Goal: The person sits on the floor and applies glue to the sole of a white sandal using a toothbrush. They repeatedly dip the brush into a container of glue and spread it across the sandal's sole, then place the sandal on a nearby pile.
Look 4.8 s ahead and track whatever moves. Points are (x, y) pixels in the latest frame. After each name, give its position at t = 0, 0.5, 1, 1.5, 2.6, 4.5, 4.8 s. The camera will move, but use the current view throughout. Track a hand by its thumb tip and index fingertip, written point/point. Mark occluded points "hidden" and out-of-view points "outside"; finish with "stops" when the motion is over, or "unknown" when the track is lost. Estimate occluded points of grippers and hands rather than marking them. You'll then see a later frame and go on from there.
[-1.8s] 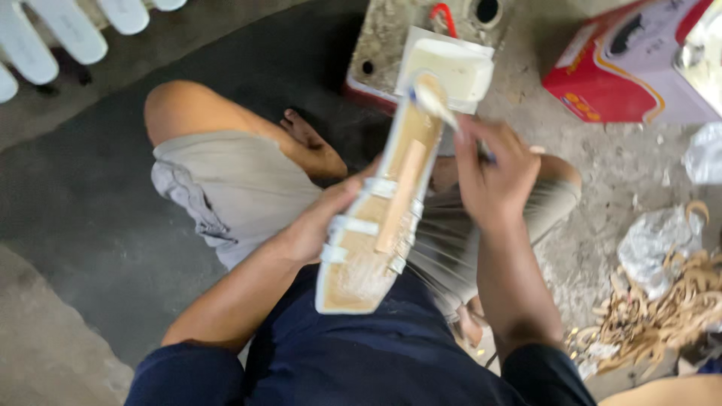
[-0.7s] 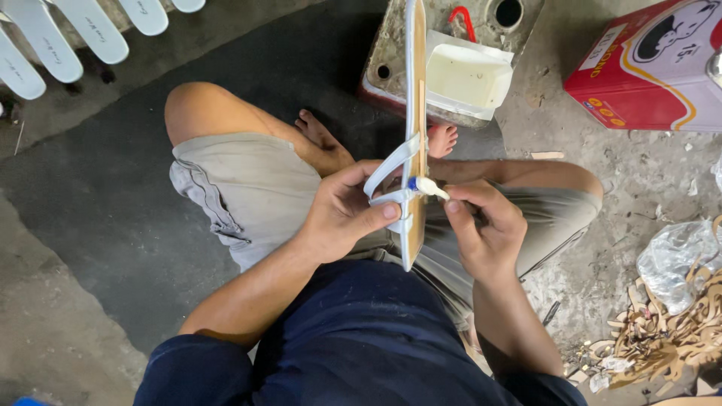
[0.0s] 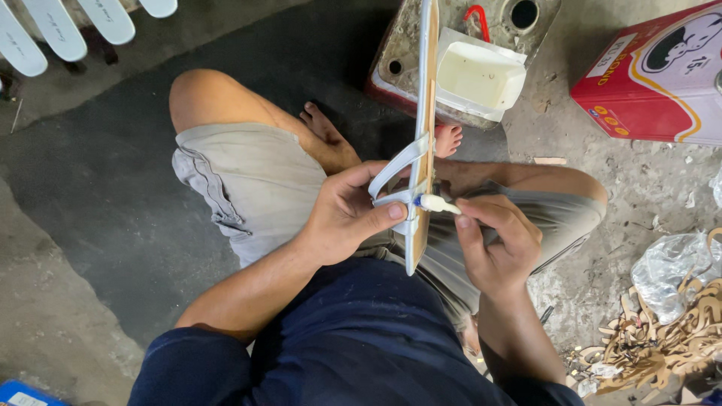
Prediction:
white strappy sandal with tan sole: (422, 141) (418, 143) (404, 126) (394, 118) (474, 194) hidden hidden
white toothbrush with blue bristles: (459, 211) (453, 220) (456, 213) (498, 199) (642, 175) (649, 119) (646, 121)
left hand: (399, 208)/(408, 169) (394, 200)/(402, 163) (389, 225)/(391, 185) (344, 182)/(372, 138) (448, 220)/(503, 209) unknown
right hand: (462, 212)/(467, 206) (455, 222)/(461, 215) (464, 207)/(469, 200) (490, 210)/(486, 201) (533, 200)/(570, 183) (662, 109)/(655, 118) (651, 116)/(648, 118)

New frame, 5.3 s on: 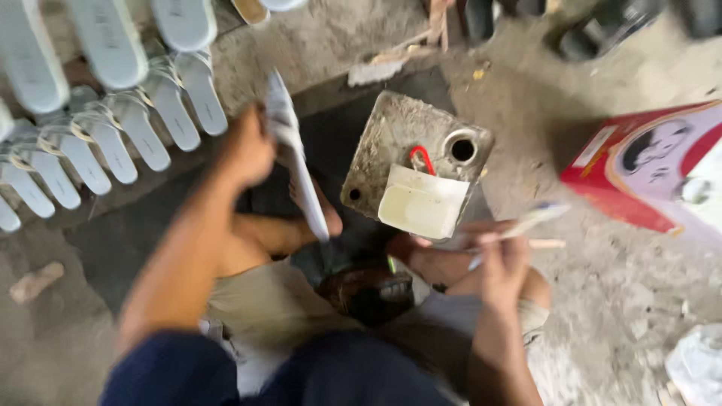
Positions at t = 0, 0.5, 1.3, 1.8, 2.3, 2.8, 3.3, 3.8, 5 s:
white toothbrush with blue bristles: (513, 232) (415, 336) (448, 240) (400, 356) (398, 381) (399, 379) (397, 374) (395, 385) (376, 382)
white strappy sandal with tan sole: (296, 156) (360, 338) (315, 328) (361, 318) (357, 335) (360, 366) (356, 398) (361, 394) outside
left hand: (271, 138)/(268, 122) (333, 359)/(338, 303) (338, 359)/(284, 323) (372, 357)/(342, 355) (370, 374)/(335, 374) (366, 405)/(332, 379) outside/(330, 386) outside/(338, 335) outside/(319, 323)
right hand: (484, 239)/(479, 237) (376, 376)/(394, 340) (459, 259)/(453, 243) (410, 363)/(406, 354) (401, 372)/(399, 372) (400, 378)/(398, 378) (401, 377)/(400, 377) (396, 383)/(397, 384) (381, 377)/(383, 381)

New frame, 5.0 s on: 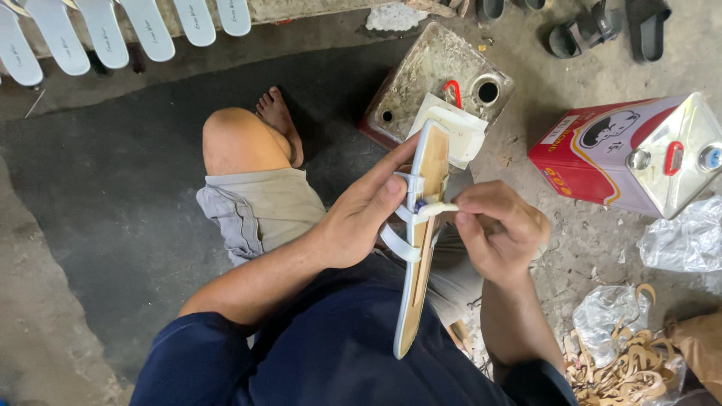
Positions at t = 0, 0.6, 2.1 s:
white toothbrush with blue bristles: (456, 208) (466, 202) (483, 144)
white strappy sandal with tan sole: (420, 231) (418, 230) (394, 214)
left hand: (399, 183)/(421, 137) (401, 184)/(420, 137) (366, 167)/(382, 144)
right hand: (460, 205)/(468, 202) (471, 203)/(477, 199) (488, 155)/(487, 152)

